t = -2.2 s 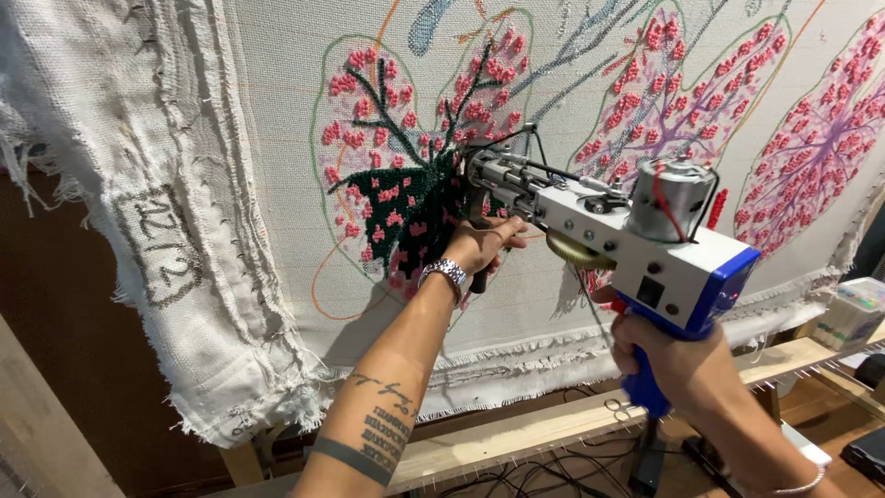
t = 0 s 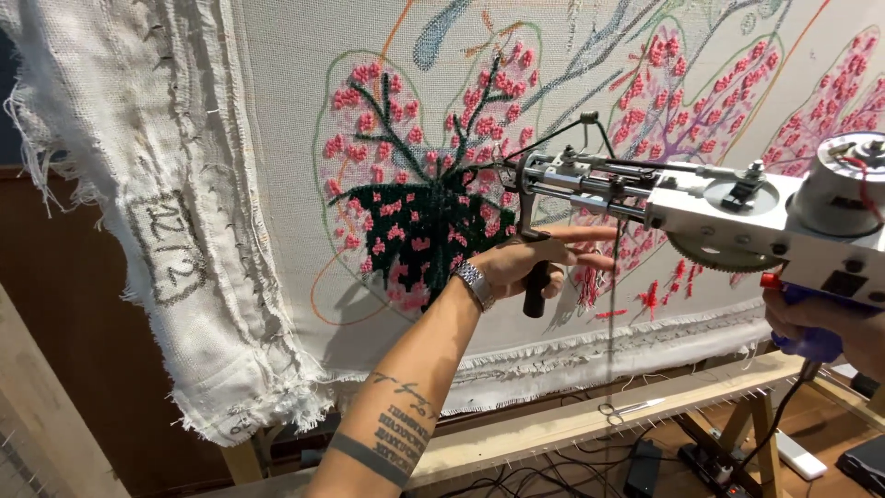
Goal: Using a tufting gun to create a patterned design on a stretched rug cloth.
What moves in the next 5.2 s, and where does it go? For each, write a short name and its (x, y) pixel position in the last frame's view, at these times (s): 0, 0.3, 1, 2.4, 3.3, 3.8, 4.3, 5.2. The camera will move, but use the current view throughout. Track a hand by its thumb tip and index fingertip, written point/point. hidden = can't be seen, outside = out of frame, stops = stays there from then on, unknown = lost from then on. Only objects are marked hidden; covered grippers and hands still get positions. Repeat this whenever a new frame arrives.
blue and silver tufting gun: (733, 221) (732, 226) (701, 240) (721, 236) (707, 241) (700, 248) (695, 251) (688, 232)
dark green yarn strand: (614, 290) (620, 296) (582, 308) (614, 292) (598, 302) (581, 307) (582, 309) (576, 298)
left hand: (574, 259)/(610, 233) (596, 247)/(613, 240) (576, 270)/(578, 281) (467, 180)/(462, 154) (458, 162)/(453, 151) (461, 153)/(458, 151) (451, 160)/(458, 151) (574, 265)/(577, 262)
right hand: (772, 316)/(769, 297) (864, 320)/(833, 287) (745, 340)/(705, 298) (769, 353)/(728, 323) (755, 358)/(714, 315) (747, 360)/(708, 318) (743, 357)/(705, 319) (738, 344)/(710, 305)

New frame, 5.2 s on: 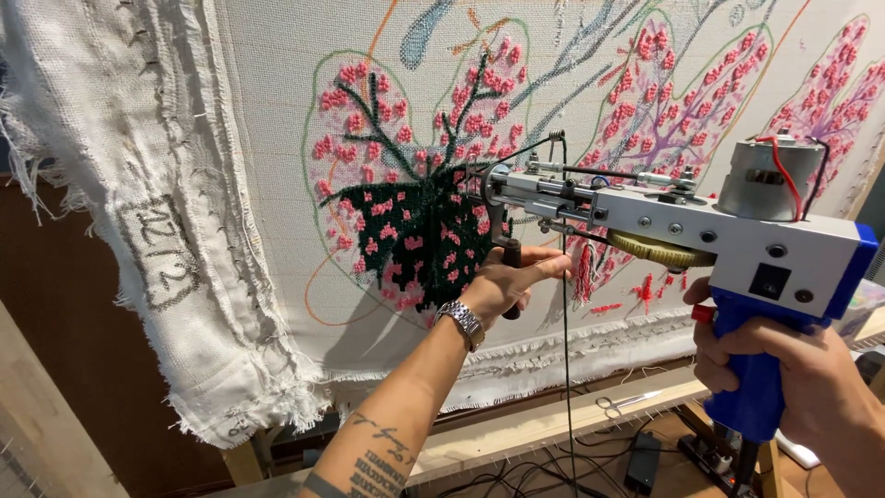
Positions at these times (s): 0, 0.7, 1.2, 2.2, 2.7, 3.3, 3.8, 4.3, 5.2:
blue and silver tufting gun: (675, 228) (652, 223) (604, 204) (595, 207) (669, 224) (675, 227) (657, 219) (623, 199) (601, 195)
dark green yarn strand: (566, 297) (554, 292) (539, 280) (564, 282) (573, 293) (566, 299) (553, 292) (556, 279) (571, 276)
left hand: (562, 264)/(566, 260) (548, 260)/(550, 262) (531, 236)/(530, 249) (517, 227)/(514, 240) (552, 262)/(570, 243) (563, 261)/(583, 263) (562, 271)/(567, 279) (548, 241)/(560, 244) (524, 228)/(528, 232)
right hand: (727, 340)/(698, 302) (699, 331)/(671, 302) (626, 307)/(623, 280) (600, 310)/(591, 286) (714, 333)/(675, 298) (729, 346)/(688, 303) (713, 332)/(671, 296) (657, 308)/(635, 273) (623, 308)/(609, 280)

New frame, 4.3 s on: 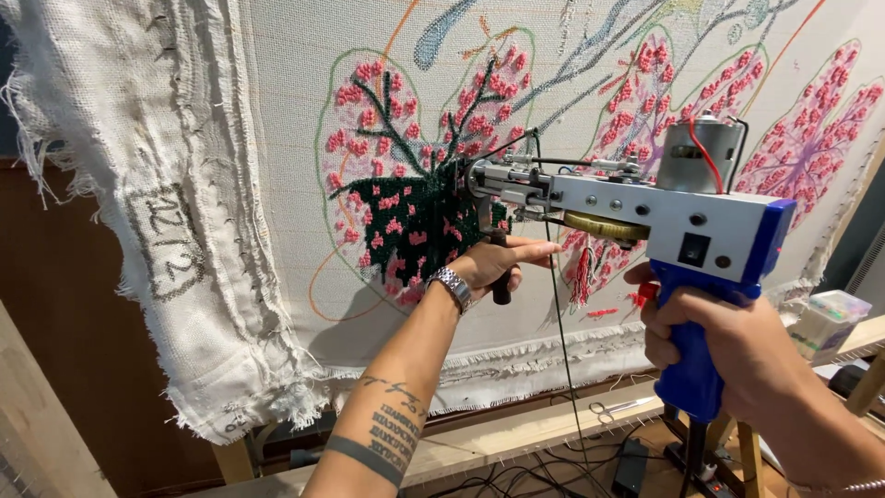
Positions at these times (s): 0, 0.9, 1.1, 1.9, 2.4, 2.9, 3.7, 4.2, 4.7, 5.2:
blue and silver tufting gun: (622, 208) (601, 203) (625, 210) (667, 237) (655, 235) (642, 237) (594, 225) (587, 227) (619, 222) (681, 228)
dark green yarn strand: (555, 284) (569, 282) (562, 278) (575, 304) (573, 307) (569, 307) (548, 293) (553, 295) (603, 299) (575, 298)
left hand: (548, 246)/(559, 250) (525, 233)/(527, 238) (534, 241)/(546, 232) (574, 278)/(578, 288) (563, 277)/(575, 280) (559, 278)/(572, 279) (532, 248)/(538, 252) (522, 236)/(531, 243) (534, 248)/(553, 238) (567, 264)/(579, 273)
right hand: (654, 312)/(633, 278) (622, 311)/(608, 285) (656, 319)/(634, 285) (723, 350)/(687, 306) (704, 346)/(666, 304) (690, 347)/(659, 306) (623, 325)/(601, 294) (619, 321)/(609, 298) (664, 327)/(637, 287) (738, 343)/(694, 295)

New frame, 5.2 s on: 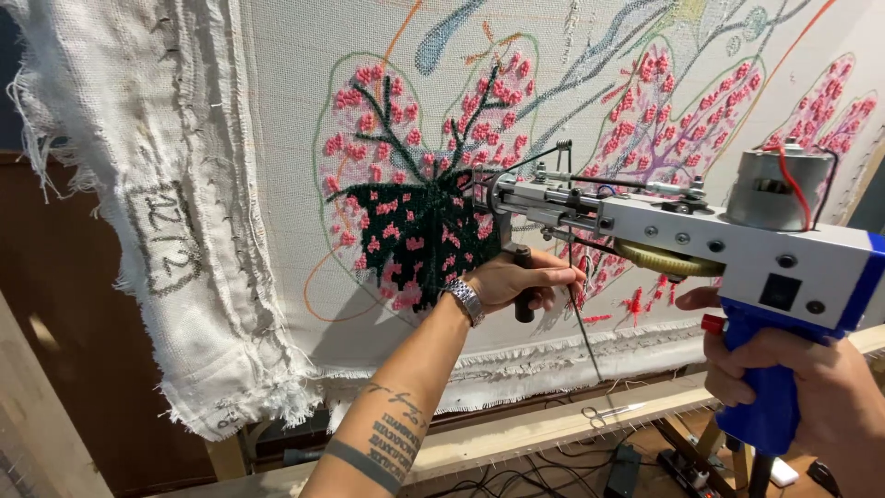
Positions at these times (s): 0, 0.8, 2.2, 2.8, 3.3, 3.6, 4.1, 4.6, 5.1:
blue and silver tufting gun: (684, 239) (646, 240) (641, 233) (683, 246) (658, 238) (643, 233) (614, 230) (613, 231) (626, 241)
dark green yarn strand: (575, 307) (569, 312) (584, 303) (597, 318) (579, 309) (607, 310) (602, 311) (578, 306) (565, 308)
left hand: (568, 273)/(580, 281) (555, 283)/(569, 286) (541, 262)/(567, 246) (571, 277)/(594, 271) (564, 277)/(574, 285) (558, 268)/(574, 278) (542, 249)/(554, 259) (537, 240)/(548, 246) (543, 250)/(557, 254)
right hand: (740, 358)/(696, 307) (701, 346)/(668, 306) (696, 339)/(661, 300) (745, 362)/(698, 313) (720, 348)/(678, 308) (700, 342)/(658, 299) (637, 332)/(615, 298) (634, 333)/(623, 309) (661, 349)/(630, 307)

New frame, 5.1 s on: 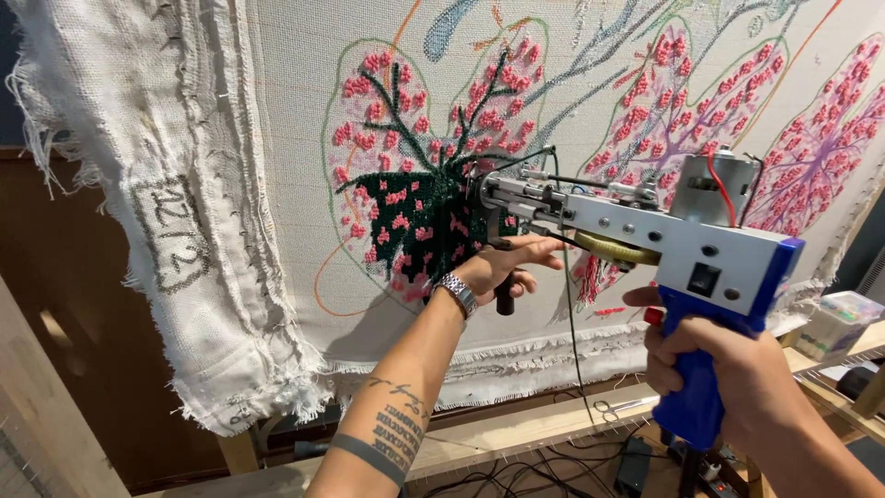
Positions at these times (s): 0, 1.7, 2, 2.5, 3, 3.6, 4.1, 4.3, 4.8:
blue and silver tufting gun: (633, 232) (567, 270) (519, 271) (492, 271) (529, 275) (520, 263) (576, 295) (599, 313) (626, 314)
dark green yarn strand: (570, 302) (487, 370) (508, 353) (497, 372) (607, 141) (432, 385) (445, 392) (467, 394) (507, 392)
left hand: (547, 242)/(561, 246) (465, 331)/(484, 328) (424, 325)/(446, 330) (396, 330)/(422, 326) (422, 329)/(444, 327) (414, 328)/(435, 322) (443, 332)/(458, 334) (472, 336)/(483, 336) (507, 343)/(514, 338)

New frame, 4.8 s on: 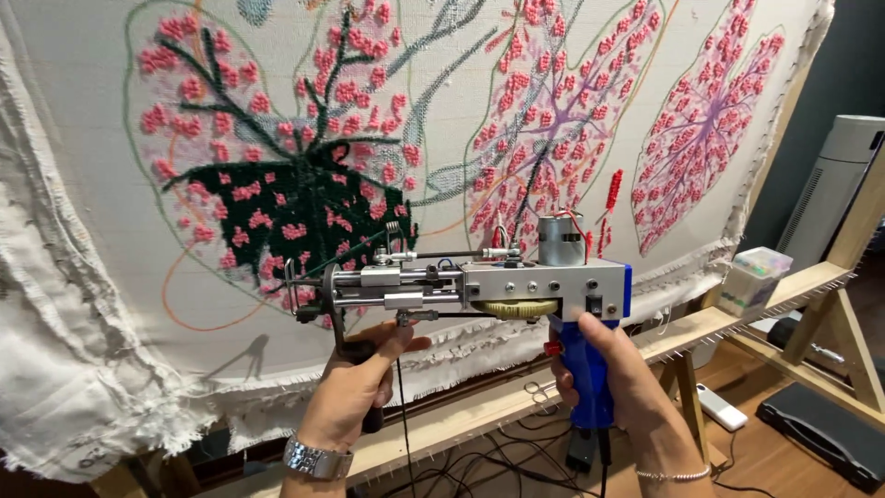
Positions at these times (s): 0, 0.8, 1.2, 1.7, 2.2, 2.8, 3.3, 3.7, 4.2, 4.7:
blue and silver tufting gun: (520, 288) (529, 284) (544, 292) (549, 292) (547, 295) (538, 294) (547, 298) (554, 223) (527, 202) (482, 191)
dark green yarn strand: (402, 387) (440, 353) (445, 355) (450, 383) (440, 388) (433, 384) (429, 370) (439, 307) (425, 301) (410, 285)
left hand: (398, 334)/(410, 328) (427, 320)/(435, 307) (440, 314)/(448, 311) (448, 337)/(458, 336) (437, 352)/(446, 352) (444, 351)/(439, 363) (413, 330)/(406, 326) (398, 260)/(398, 277) (389, 243)/(392, 273) (371, 219)/(382, 241)
right hand: (588, 320)/(556, 340) (568, 314)/(546, 313) (581, 321)/(554, 334) (598, 322)/(572, 346) (597, 324)/(566, 346) (600, 331)/(562, 352) (617, 358)/(584, 366) (633, 287)/(580, 311) (589, 260)/(548, 293) (500, 257)/(489, 285)

